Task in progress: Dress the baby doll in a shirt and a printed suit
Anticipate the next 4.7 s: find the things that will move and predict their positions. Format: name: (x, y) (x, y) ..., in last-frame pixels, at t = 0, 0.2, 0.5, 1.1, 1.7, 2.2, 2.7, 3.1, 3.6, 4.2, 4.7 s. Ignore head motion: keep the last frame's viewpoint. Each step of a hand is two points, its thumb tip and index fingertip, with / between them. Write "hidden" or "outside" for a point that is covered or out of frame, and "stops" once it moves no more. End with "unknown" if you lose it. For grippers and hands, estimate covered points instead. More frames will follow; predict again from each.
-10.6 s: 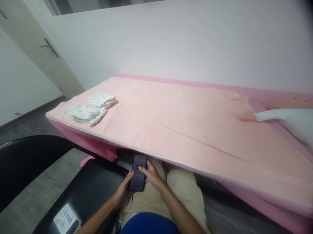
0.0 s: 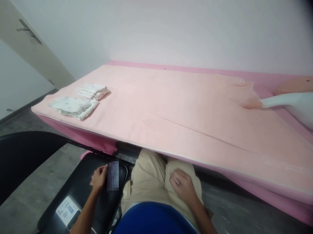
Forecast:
left hand: (106, 166)/(106, 168) (106, 168)/(106, 169) (103, 169)/(106, 168) (107, 169)/(114, 163) (110, 171)/(108, 165) (107, 171)/(108, 165) (109, 172)/(108, 165) (110, 171)/(108, 165) (102, 169)/(108, 162) (103, 167)/(115, 161) (110, 168)/(107, 163)

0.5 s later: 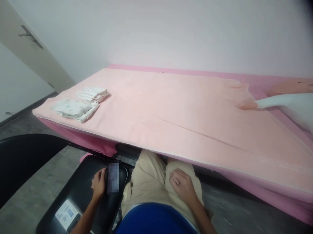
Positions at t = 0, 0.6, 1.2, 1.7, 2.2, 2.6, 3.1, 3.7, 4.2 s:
left hand: (103, 172)/(106, 170) (107, 172)/(114, 165) (110, 174)/(108, 167) (108, 173)/(109, 167) (109, 174)/(108, 167) (111, 173)/(108, 167) (103, 171)/(109, 164) (104, 169)/(115, 163) (110, 170)/(107, 165)

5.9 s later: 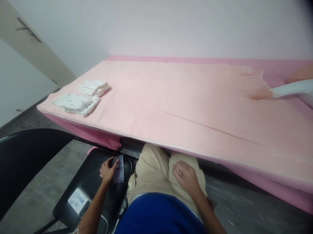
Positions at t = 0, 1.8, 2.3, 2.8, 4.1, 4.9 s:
white printed baby shirt: (75, 102) hidden (146, 132) (188, 164) (176, 106) (174, 105)
right hand: (177, 169)/(183, 177) (175, 168)/(180, 176) (179, 171)/(179, 176) (197, 166)/(192, 152) (189, 88)/(187, 89) (169, 93)/(173, 92)

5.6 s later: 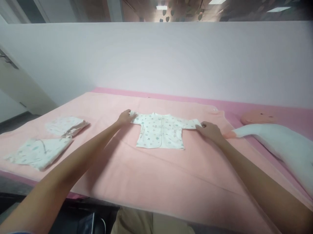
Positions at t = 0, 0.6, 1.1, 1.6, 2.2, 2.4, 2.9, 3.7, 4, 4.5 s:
black smartphone: (86, 224) (86, 224) (86, 224) (86, 224) (86, 224) (86, 224) outside (76, 230) outside (62, 228)
left hand: (138, 114)/(133, 116) (134, 119)/(128, 115) (72, 211)/(71, 212) (88, 228)/(80, 226) (89, 231)/(80, 227) (90, 231)/(80, 226) (96, 228)/(78, 226) (61, 231)/outside outside outside
right hand: (197, 126)/(202, 130) (194, 129)/(200, 124) outside outside outside outside outside outside outside outside

